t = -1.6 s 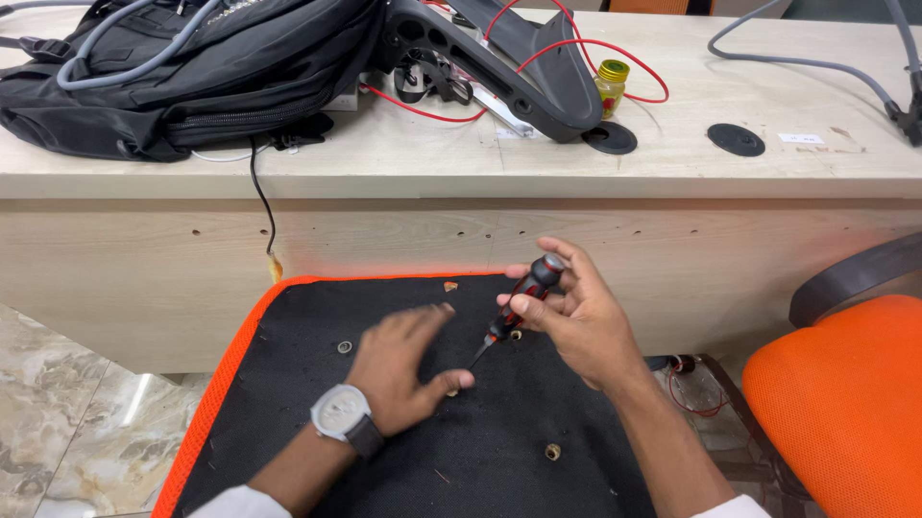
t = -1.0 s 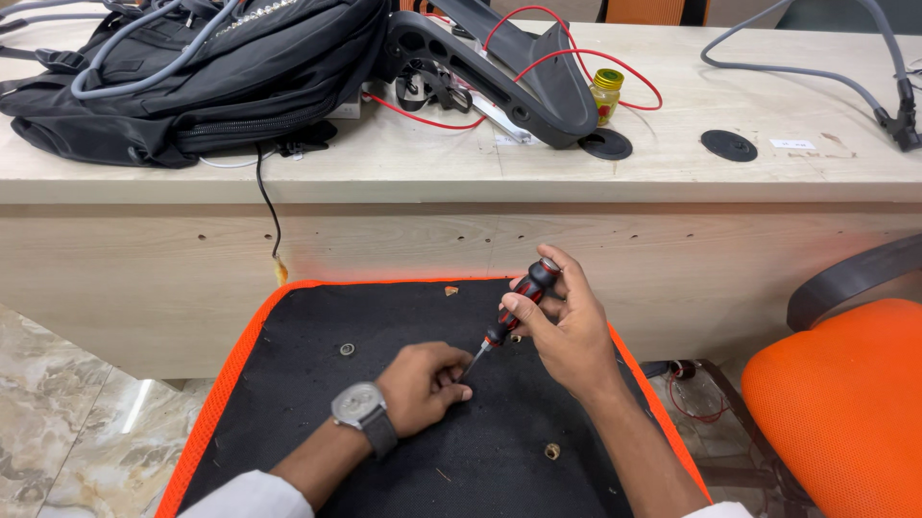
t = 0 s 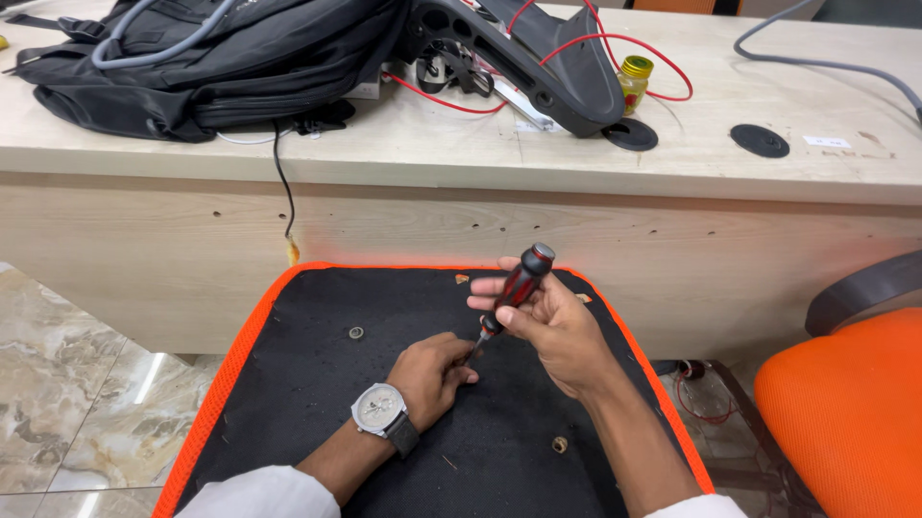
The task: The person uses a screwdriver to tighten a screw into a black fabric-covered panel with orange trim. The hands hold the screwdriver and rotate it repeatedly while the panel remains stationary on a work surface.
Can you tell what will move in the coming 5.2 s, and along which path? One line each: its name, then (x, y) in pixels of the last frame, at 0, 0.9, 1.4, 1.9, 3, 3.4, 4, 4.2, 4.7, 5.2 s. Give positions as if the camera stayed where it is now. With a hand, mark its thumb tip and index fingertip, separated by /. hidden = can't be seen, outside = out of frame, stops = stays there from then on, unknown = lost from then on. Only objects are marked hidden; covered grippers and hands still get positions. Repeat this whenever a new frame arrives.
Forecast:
red and black screwdriver: (511, 296) (515, 295) (516, 296) (527, 306) (517, 297) (534, 315) (535, 312) (531, 308) (536, 315) (530, 307)
right hand: (500, 311)/(501, 266) (500, 312)/(508, 283) (499, 316)/(506, 277) (499, 319)/(508, 296) (509, 319)/(507, 278) (503, 331)/(515, 323) (508, 324)/(519, 290) (518, 328)/(528, 279) (512, 333)/(527, 283) (507, 327)/(527, 298)

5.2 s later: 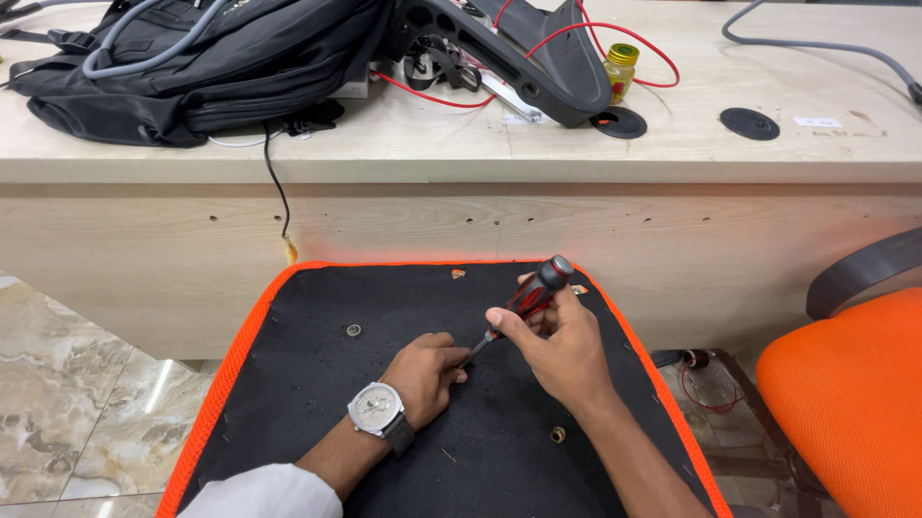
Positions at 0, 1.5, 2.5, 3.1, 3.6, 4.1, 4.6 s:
left hand: (463, 375)/(470, 359) (464, 368)/(465, 359) (459, 373)/(475, 332) stops
right hand: (502, 320)/(522, 291) (493, 323)/(509, 313) (498, 312)/(520, 267) (488, 320)/(507, 278) (502, 308)/(529, 281) (500, 306)/(523, 287) (505, 312)/(517, 271)

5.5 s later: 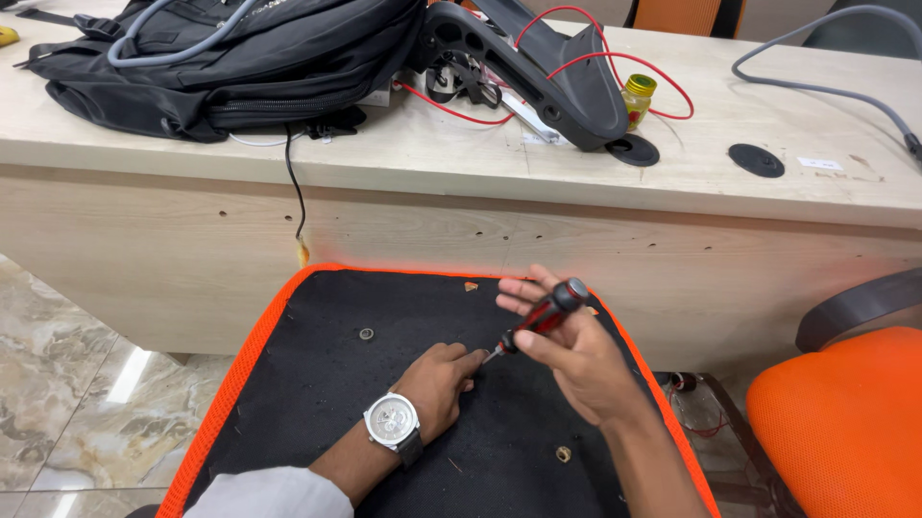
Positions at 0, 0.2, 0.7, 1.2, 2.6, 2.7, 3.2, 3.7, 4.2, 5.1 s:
left hand: (468, 385)/(485, 356) (474, 385)/(486, 357) (479, 387)/(482, 368) (483, 386)/(482, 368) (475, 382)/(495, 347) (474, 381)/(495, 349) (478, 381)/(492, 351) (482, 382)/(494, 356) (480, 383)/(488, 358) (485, 392)/(487, 352)
right hand: (514, 333)/(532, 271) (519, 328)/(530, 282) (532, 324)/(550, 274) (539, 326)/(556, 278) (544, 337)/(557, 282) (545, 333)/(555, 288) (540, 337)/(547, 289) (536, 331)/(546, 289) (535, 325)/(550, 289) (531, 331)/(542, 287)

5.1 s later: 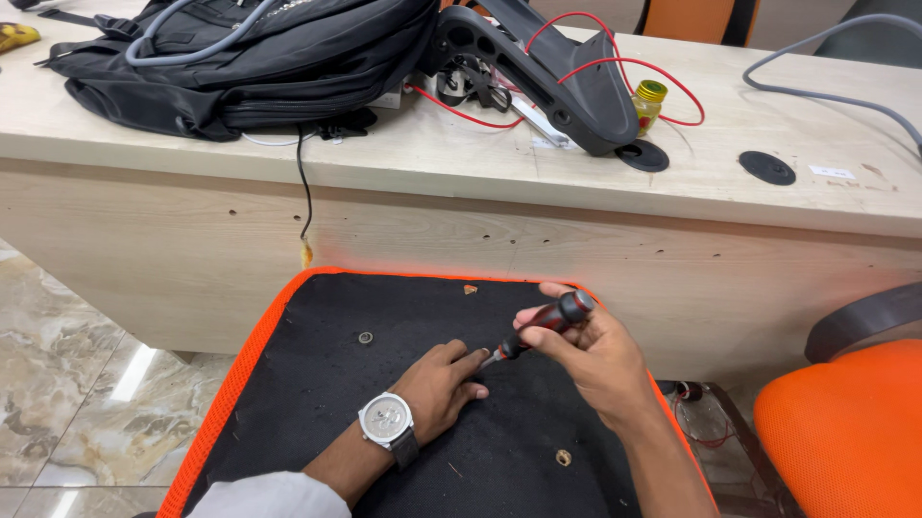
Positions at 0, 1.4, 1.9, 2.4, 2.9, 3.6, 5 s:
left hand: (484, 391)/(486, 351) (473, 376)/(484, 343) stops
right hand: (529, 330)/(541, 285) (524, 336)/(528, 287) (527, 339)/(526, 286) (531, 327)/(554, 262) (524, 332)/(535, 276) (531, 339)/(541, 288) (531, 329)/(546, 288)

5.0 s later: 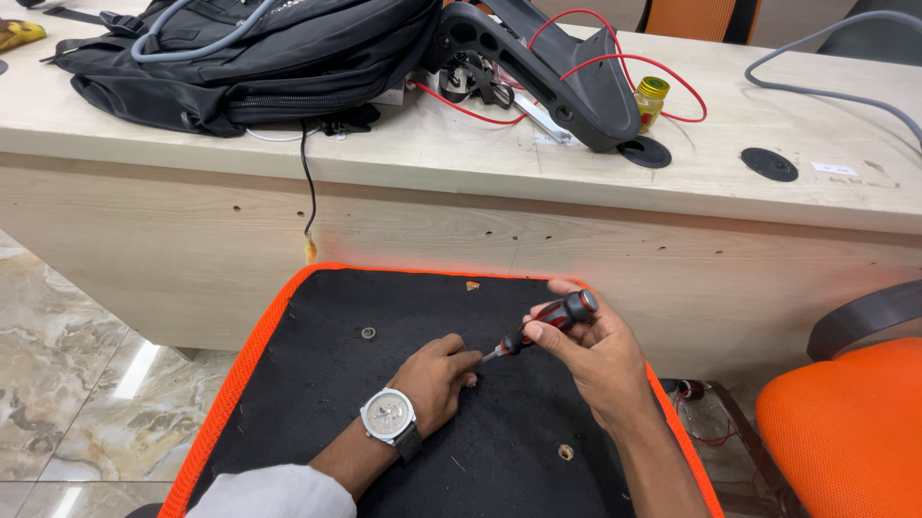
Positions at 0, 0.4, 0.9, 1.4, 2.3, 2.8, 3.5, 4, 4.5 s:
right hand: (535, 328)/(549, 287) (542, 331)/(561, 269) (536, 330)/(547, 291) (538, 330)/(546, 282) (538, 343)/(546, 283) (537, 332)/(542, 294) (536, 347)/(551, 273) (537, 343)/(546, 274) (536, 344)/(543, 276)

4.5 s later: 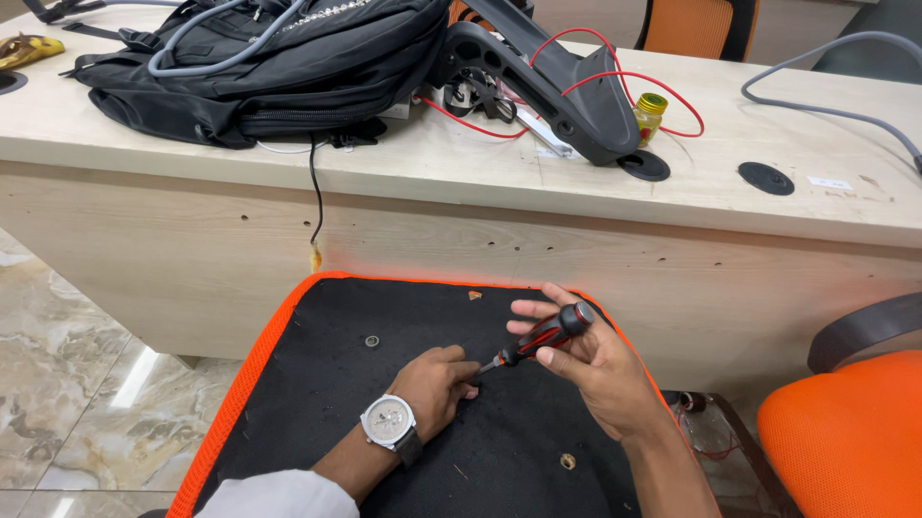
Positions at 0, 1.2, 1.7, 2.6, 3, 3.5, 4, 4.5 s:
right hand: (538, 351)/(545, 285) (529, 346)/(540, 293) (530, 343)/(544, 289) (542, 343)/(558, 282) (534, 332)/(551, 287) (531, 328)/(551, 284) (532, 336)/(548, 294) (546, 334)/(563, 287)

